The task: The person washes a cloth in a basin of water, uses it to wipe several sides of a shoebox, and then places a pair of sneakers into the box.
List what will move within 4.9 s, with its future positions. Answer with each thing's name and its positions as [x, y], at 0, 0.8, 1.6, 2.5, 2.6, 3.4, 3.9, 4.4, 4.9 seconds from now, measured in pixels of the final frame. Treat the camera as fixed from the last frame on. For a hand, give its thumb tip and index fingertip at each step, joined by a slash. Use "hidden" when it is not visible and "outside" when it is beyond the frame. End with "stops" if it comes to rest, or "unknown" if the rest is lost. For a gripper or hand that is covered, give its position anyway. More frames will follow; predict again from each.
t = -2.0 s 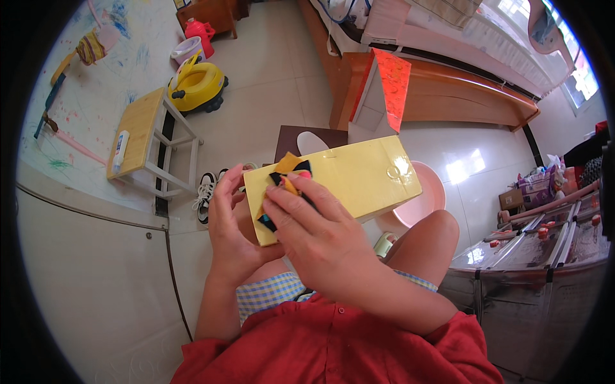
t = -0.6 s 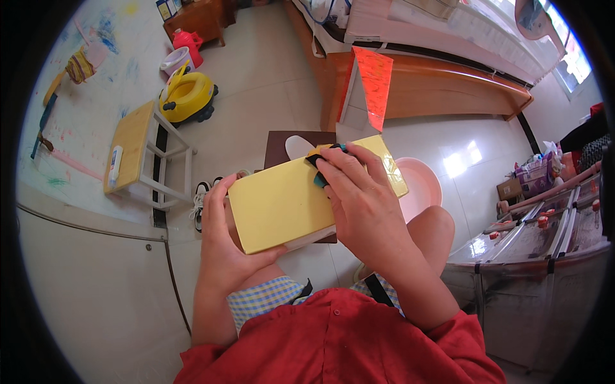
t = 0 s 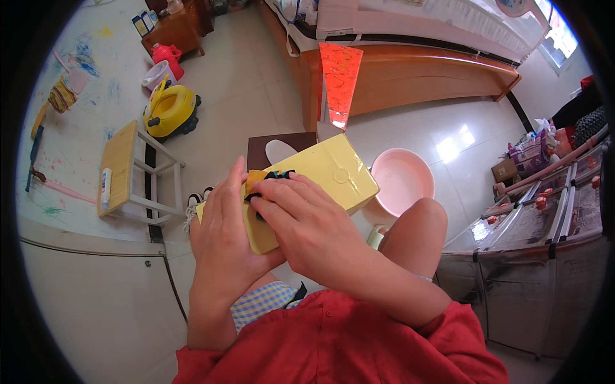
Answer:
yellow shoebox with red lid: [306, 182] [313, 176] [301, 197] [292, 159] [290, 157] [322, 135] [263, 135] [277, 168] [307, 192]
teal and black patterned cloth: [263, 182] [271, 179] [401, 178] [349, 172] [343, 175] [384, 170] [410, 180] [373, 235] [373, 202]
left hand: [282, 241]/[243, 160] [282, 243]/[247, 166] [271, 244]/[242, 168] [265, 207]/[231, 163] [268, 201]/[233, 161] [275, 156]/[263, 135] [202, 192]/[223, 166] [202, 193]/[231, 179] [263, 198]/[266, 195]
right hand: [276, 230]/[262, 200] [298, 218]/[281, 188] [400, 183]/[399, 161] [348, 175]/[373, 137] [347, 171]/[372, 137] [390, 158]/[397, 128] [417, 169]/[415, 136] [337, 209]/[323, 192] [368, 200]/[371, 195]

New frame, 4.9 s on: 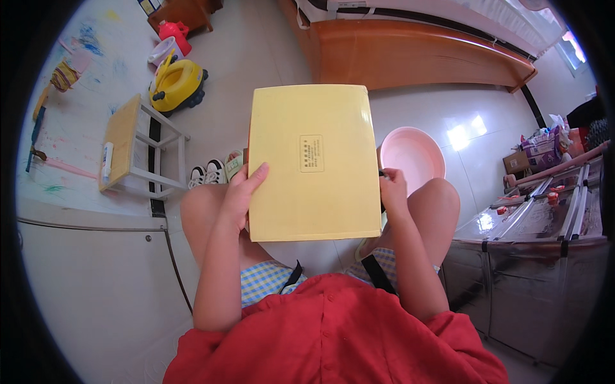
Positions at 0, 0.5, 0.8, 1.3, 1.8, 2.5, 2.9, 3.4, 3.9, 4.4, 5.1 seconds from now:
teal and black patterned cloth: [382, 179] [379, 170] [382, 186] [347, 155] [342, 136] [332, 124] [348, 132] [328, 127] [277, 131] [288, 120] [275, 156]
left hand: [266, 165]/[270, 164] [262, 187]/[255, 160] [278, 193]/[281, 179] [334, 149]/[326, 128] [290, 155]/[292, 129] [298, 161]/[299, 133] [292, 159]/[293, 133] [278, 154]/[267, 132] [260, 153]/[266, 137] stops
right hand: [378, 177]/[382, 172] [387, 158]/[388, 148] [386, 172]/[385, 165] [360, 143]/[357, 125] [337, 154]/[337, 131] [331, 134]/[335, 111] [340, 142]/[355, 119] [319, 137]/[328, 113] [287, 150]/[273, 132] [292, 124]/[287, 106] [287, 180]/[272, 164]

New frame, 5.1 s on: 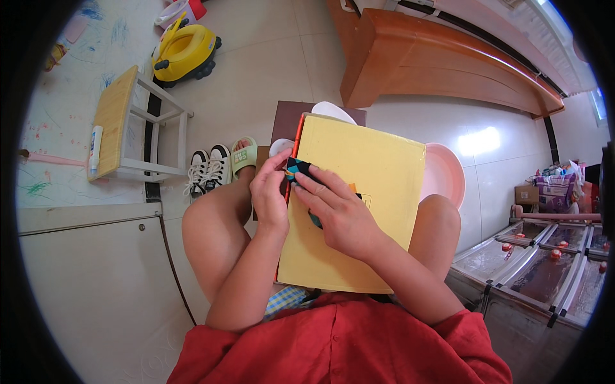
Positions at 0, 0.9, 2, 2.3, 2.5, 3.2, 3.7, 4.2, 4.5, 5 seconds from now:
yellow shoebox with red lid: [351, 204] [350, 207] [351, 207] [351, 207] [352, 209] [348, 209] [358, 213] [358, 213] [360, 212] [333, 193]
teal and black patterned cloth: [306, 182] [303, 190] [306, 173] [305, 163] [308, 141] [372, 162] [333, 161] [386, 186] [398, 183] [356, 179]
left hand: [280, 173]/[290, 151] [274, 177]/[279, 149] [286, 191]/[285, 150] [288, 188]/[282, 150] [291, 186]/[284, 151] [288, 185]/[288, 153] [322, 190]/[318, 156] [333, 192]/[322, 158] [333, 196]/[326, 163] [329, 197]/[333, 164]
right hand: [318, 214]/[302, 192] [313, 222]/[297, 194] [308, 207]/[302, 173] [304, 196]/[303, 160] [301, 173]/[304, 140] [357, 182]/[372, 151] [319, 203]/[322, 170] [371, 206]/[382, 177] [385, 202]/[400, 177] [342, 212]/[346, 181]

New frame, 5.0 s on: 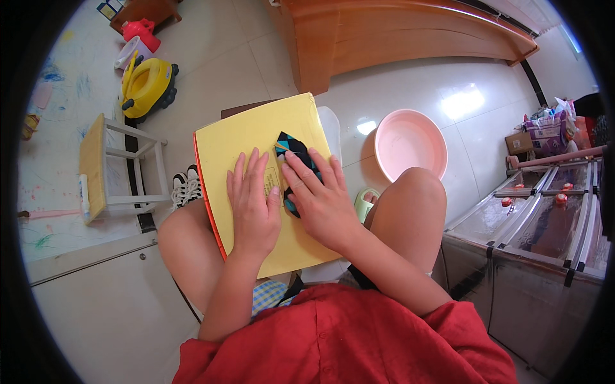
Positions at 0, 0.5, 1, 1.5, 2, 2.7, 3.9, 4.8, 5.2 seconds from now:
yellow shoebox with red lid: [269, 184] [277, 184] [288, 157] [290, 153] [295, 146] [296, 164] [277, 196] stops
teal and black patterned cloth: [296, 165] [302, 122] [316, 192] [345, 185] [365, 174] [395, 158] [263, 315] [259, 323] [269, 286]
white insole: [330, 131] [330, 131] [330, 131] [324, 139] [316, 143] [342, 97] [233, 231] [240, 329] [237, 328]
left hand: [273, 190]/[266, 157] [273, 193]/[270, 161] [314, 199]/[310, 152] [327, 203]/[338, 199] [348, 177]/[349, 173] [372, 177]/[380, 165] [222, 294]/[228, 292] [233, 296]/[238, 295] [224, 256]/[229, 248]
right hand: [291, 201]/[285, 170] [294, 143]/[298, 114] [318, 172]/[319, 150] [340, 164]/[346, 163] [330, 169]/[335, 172] [356, 141]/[359, 136] [275, 269]/[282, 259] [281, 304]/[268, 280] [272, 307]/[263, 269]

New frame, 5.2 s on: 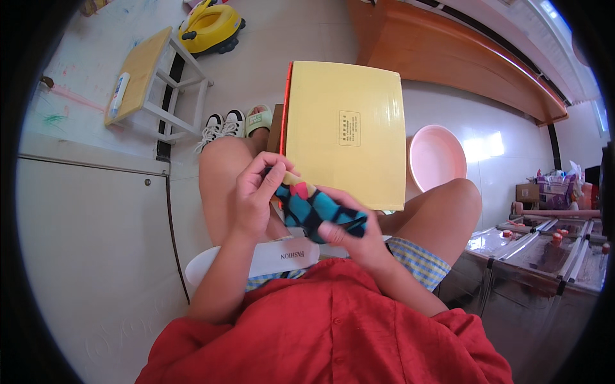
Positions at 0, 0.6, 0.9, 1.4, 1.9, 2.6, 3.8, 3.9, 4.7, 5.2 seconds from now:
teal and black patterned cloth: [317, 209] [315, 140] [314, 139] [299, 174] [337, 177] [316, 186] [366, 185] [366, 184] [342, 141] [402, 149]
left hand: [281, 167]/[287, 163] [309, 208]/[279, 142] [309, 206]/[274, 141] [299, 203]/[266, 138] [296, 208]/[280, 137] [287, 194]/[280, 142] [340, 205]/[329, 154] [339, 205]/[330, 154] [298, 180]/[295, 150] [282, 173]/[261, 148]
right hand: [317, 229]/[317, 191] [309, 161]/[316, 123] [308, 150]/[309, 118] [303, 199]/[290, 172] [346, 195]/[334, 179] [325, 213]/[313, 195] [361, 212]/[360, 190] [361, 211]/[360, 189] [347, 164]/[340, 142] [411, 143]/[412, 126]

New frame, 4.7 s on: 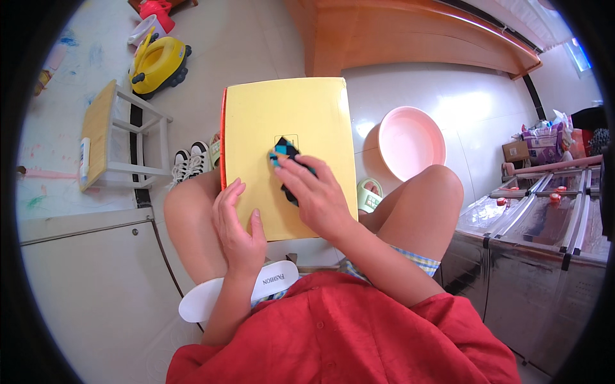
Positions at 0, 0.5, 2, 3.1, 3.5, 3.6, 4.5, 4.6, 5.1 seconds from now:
yellow shoebox with red lid: [287, 156] [285, 159] [302, 157] [267, 171] [264, 170] [265, 169] [288, 161] [297, 156] [342, 79]
teal and black patterned cloth: [287, 165] [356, 156] [376, 217] [340, 235] [300, 242] [305, 242] [379, 238] [385, 241] [345, 155]
white insole: [240, 290] [240, 290] [240, 290] [240, 290] [241, 292] [244, 298] [314, 169] stops
white insole: hidden hidden [218, 134] hidden hidden hidden hidden hidden [279, 132]
left hand: [255, 215]/[242, 188] [240, 209]/[216, 189] [317, 251]/[342, 233] [165, 282]/[130, 249] [219, 306]/[172, 281] [219, 321]/[187, 295] [273, 269]/[248, 236] [275, 259]/[247, 224] [277, 145]/[269, 120]
right hand: [299, 187]/[285, 167] [364, 147]/[362, 128] [369, 187]/[355, 184] [323, 238]/[321, 212] [293, 255]/[295, 232] [303, 251]/[306, 234] [331, 245]/[327, 239] [333, 245]/[330, 237] [347, 158]/[349, 153]

